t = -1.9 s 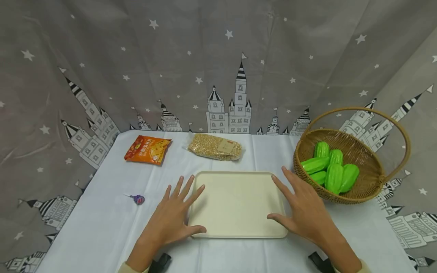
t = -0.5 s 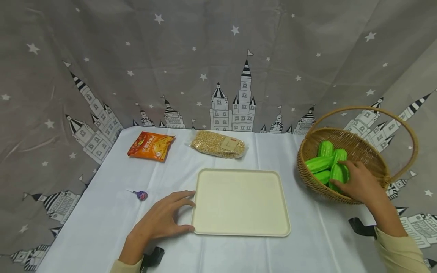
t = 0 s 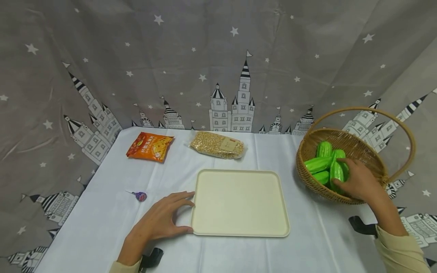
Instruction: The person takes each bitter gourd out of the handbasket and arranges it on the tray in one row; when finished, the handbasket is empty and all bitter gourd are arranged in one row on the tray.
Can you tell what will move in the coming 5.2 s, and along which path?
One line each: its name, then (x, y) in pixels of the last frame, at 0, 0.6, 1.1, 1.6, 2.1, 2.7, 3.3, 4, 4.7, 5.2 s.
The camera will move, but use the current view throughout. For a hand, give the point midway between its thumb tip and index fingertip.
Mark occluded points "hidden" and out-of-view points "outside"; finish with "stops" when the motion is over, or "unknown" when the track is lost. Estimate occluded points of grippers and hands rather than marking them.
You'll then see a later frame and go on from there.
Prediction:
green bitter gourd: (336, 175) (336, 161) (298, 169) (256, 182) (234, 185) (213, 185) (205, 185) stops
right hand: (328, 170) (326, 153) (287, 161) (247, 175) (223, 179) (202, 179) (193, 178) (193, 176) (217, 167) (245, 158)

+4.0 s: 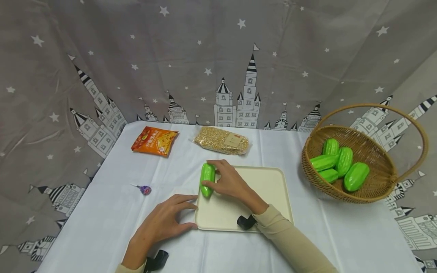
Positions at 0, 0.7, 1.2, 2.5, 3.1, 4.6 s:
right hand: (197, 172) (222, 163) (250, 155) (312, 152) (315, 156) (307, 157)

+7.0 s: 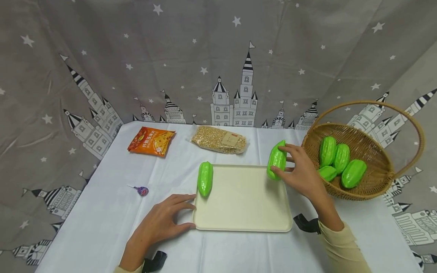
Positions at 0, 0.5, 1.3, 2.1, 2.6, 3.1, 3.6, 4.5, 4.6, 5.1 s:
green bitter gourd: (277, 160) (258, 166) (234, 173) (222, 177) stops
right hand: (267, 158) (248, 163) (223, 170) (212, 174) (209, 173) (209, 172) (223, 166) (271, 151) (278, 150) (304, 151)

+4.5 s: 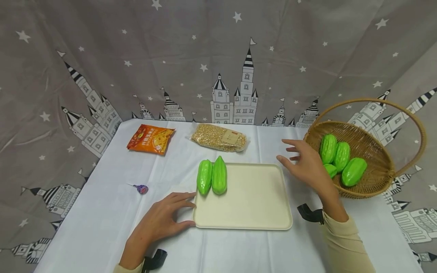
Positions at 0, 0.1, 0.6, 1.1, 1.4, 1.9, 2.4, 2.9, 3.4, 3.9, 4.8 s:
green bitter gourd: (330, 171) (330, 171) (330, 171) (330, 171) (330, 171) (329, 166) (328, 167) (329, 165) (329, 165) (331, 155) (311, 154)
right hand: (272, 149) (279, 148) (305, 149) (315, 156) (313, 160) (312, 163) (313, 165) (313, 163) (316, 160) (321, 149) (302, 150)

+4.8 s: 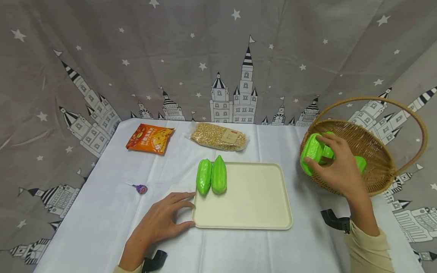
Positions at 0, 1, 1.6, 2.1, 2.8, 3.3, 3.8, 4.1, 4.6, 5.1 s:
green bitter gourd: (311, 154) (275, 160) (257, 164) (247, 168) (238, 174) (235, 176) stops
right hand: (302, 149) (264, 156) (246, 160) (234, 164) (225, 172) (222, 173) (220, 173) (222, 172) (238, 162) (267, 151)

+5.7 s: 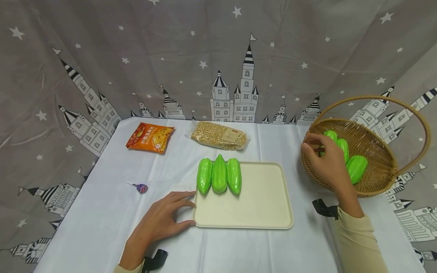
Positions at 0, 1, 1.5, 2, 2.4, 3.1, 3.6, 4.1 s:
green bitter gourd: (330, 139) (330, 139) (325, 147) (326, 147) (324, 150) (329, 145) (335, 143) (336, 145)
right hand: (296, 141) (320, 131) (317, 139) (316, 141) (314, 142) (319, 137) (324, 135) (328, 137)

